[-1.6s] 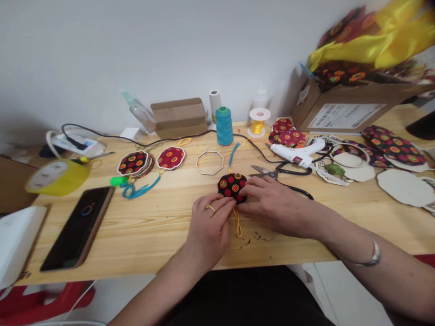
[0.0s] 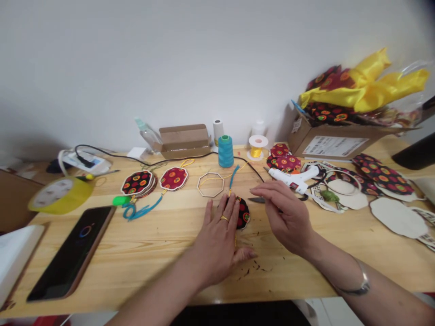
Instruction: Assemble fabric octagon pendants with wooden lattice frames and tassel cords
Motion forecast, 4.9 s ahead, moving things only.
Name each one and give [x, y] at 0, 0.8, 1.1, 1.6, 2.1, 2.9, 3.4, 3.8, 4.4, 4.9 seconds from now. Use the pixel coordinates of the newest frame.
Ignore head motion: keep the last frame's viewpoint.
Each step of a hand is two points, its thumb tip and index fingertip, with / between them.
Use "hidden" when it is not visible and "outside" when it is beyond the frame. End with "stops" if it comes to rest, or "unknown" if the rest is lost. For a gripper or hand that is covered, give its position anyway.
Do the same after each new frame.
thin octagonal wooden frame: [211, 185] [211, 185] [211, 185] [211, 184] [188, 178] [210, 188] [188, 187] [183, 188] [202, 197] [229, 219]
left hand: [256, 250]/[240, 203] [256, 259]/[240, 203] [251, 244]/[238, 201] [204, 197]/[208, 201] [193, 187]/[192, 195] [188, 182]/[193, 182] [173, 186]/[179, 190] [166, 179]/[173, 188] [186, 187]/[200, 189] [216, 207]/[223, 211]
right hand: [268, 199]/[251, 195] [261, 203]/[245, 197] [259, 201]/[244, 197] [252, 201]/[242, 198] [250, 202]/[240, 200] [242, 206]/[240, 164] [230, 183]/[230, 187] [221, 128]/[222, 134] [259, 78]/[255, 85] [237, 209]/[238, 215]

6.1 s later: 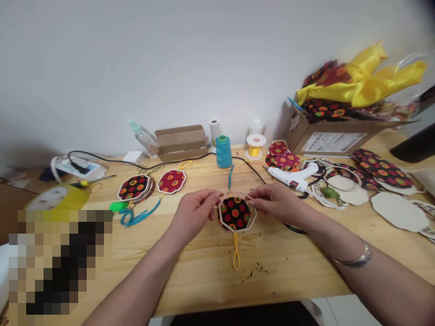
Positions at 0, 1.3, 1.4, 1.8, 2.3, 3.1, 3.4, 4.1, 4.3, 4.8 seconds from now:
thin octagonal wooden frame: [237, 212] [230, 198] [231, 198] [235, 207] [235, 212] stops
left hand: [223, 194]/[226, 201] [217, 195]/[216, 193] [218, 199]/[215, 197] [221, 206]/[222, 195] [228, 223]/[228, 204] [227, 227]/[224, 207] [227, 226]/[225, 207] [228, 225]/[227, 205] [229, 225]/[229, 202] [227, 222]/[231, 201]
right hand: [247, 202]/[243, 207] [253, 196]/[241, 196] [255, 195]/[241, 195] [249, 216]/[239, 195] [251, 219]/[240, 200] [248, 218]/[239, 205] [248, 219]/[239, 206] [246, 222]/[243, 204] [247, 220]/[244, 203] [248, 217]/[246, 203]

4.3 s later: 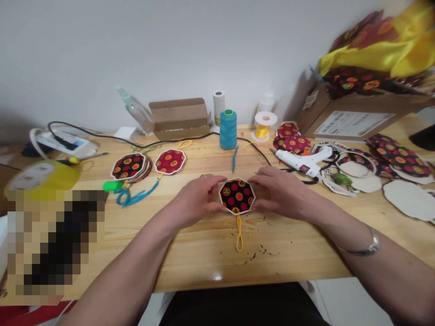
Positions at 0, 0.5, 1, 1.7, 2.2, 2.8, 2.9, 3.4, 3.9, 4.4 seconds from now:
left hand: [232, 208]/[231, 185] [229, 205]/[233, 184] [229, 206]/[233, 190] [231, 211]/[231, 182] [231, 212]/[231, 185] [232, 212]/[232, 188] [232, 211]/[232, 188] [235, 216]/[231, 184] [235, 214]/[231, 187] [232, 209]/[233, 183]
right hand: [250, 203]/[248, 186] [252, 200]/[249, 187] [252, 201]/[250, 188] [261, 178]/[254, 179] [260, 179]/[253, 180] [259, 180]/[253, 181] [259, 180]/[254, 182] [261, 182]/[252, 184] [255, 186]/[252, 187] [255, 183]/[251, 183]

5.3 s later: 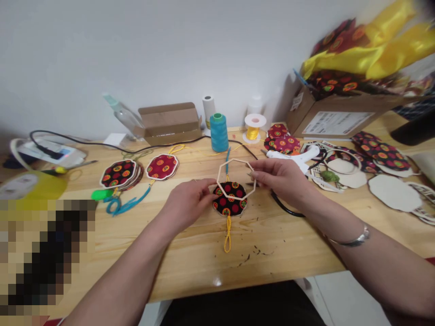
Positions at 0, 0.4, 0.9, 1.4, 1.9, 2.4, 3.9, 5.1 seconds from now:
thin octagonal wooden frame: [237, 179] [239, 170] [230, 176] [232, 189] [232, 200] [231, 201] [229, 194] hidden
solid pale wooden panel: [394, 193] [394, 193] [394, 193] [394, 193] [394, 193] [394, 193] [394, 193] [395, 183]
left hand: [214, 193]/[218, 182] [218, 200]/[223, 191] [222, 182]/[220, 177] [221, 188]/[222, 183] [221, 192]/[221, 192] [221, 193]/[221, 193] [206, 173]/[205, 170] [208, 173]/[206, 169]
right hand: [250, 174]/[244, 167] [251, 167]/[250, 163] [243, 176]/[243, 172] [246, 179]/[242, 175] [245, 192]/[238, 186] [245, 194]/[238, 190] [248, 187]/[234, 180] [349, 188]/[341, 191]

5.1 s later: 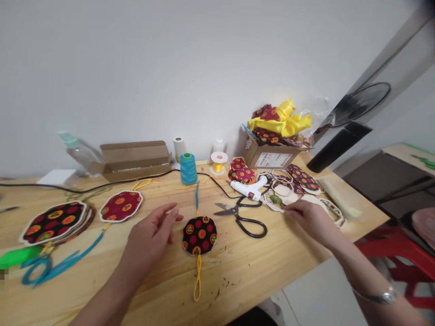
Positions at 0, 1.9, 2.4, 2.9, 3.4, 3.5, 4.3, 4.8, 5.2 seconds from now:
thin scalloped wooden frame: hidden [330, 215] [328, 212] [226, 220] [194, 232] [193, 228] [207, 196] [208, 193] [191, 214]
left hand: [178, 210]/[176, 205] [177, 208]/[177, 203] [176, 209]/[177, 204] [175, 207]/[185, 209] [185, 216]/[187, 221] [183, 215]/[184, 220] [179, 211]/[180, 217] [182, 211]/[186, 216] [186, 214]/[188, 218]
right hand: [289, 209]/[285, 212] [335, 200]/[335, 204] [321, 214]/[332, 230] [246, 241]/[239, 242] [209, 249]/[208, 249] [212, 237]/[206, 237] [218, 200]/[219, 203] [212, 203]/[213, 209] [205, 211]/[201, 207]

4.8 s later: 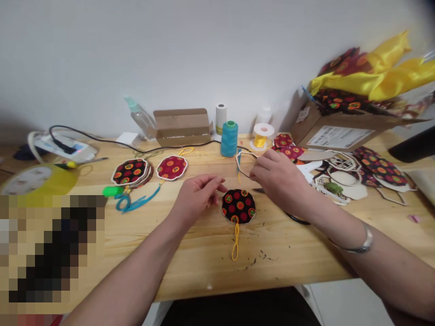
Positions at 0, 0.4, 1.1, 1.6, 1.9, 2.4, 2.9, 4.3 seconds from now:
thin scalloped wooden frame: [250, 165] [234, 182] [242, 199] [239, 203] stops
left hand: [224, 177]/[226, 183] [229, 181]/[229, 185] [231, 189]/[233, 184] [228, 193]/[225, 196] [228, 194]/[225, 197] [228, 196]/[227, 192] [228, 196]/[228, 193] [235, 220]/[235, 190]
right hand: [254, 175]/[253, 181] [250, 181]/[245, 177] [253, 190]/[248, 186] [252, 201]/[244, 191] [252, 210]/[245, 196] [251, 212]/[244, 199] [252, 211]/[244, 199] [250, 214]/[245, 199]

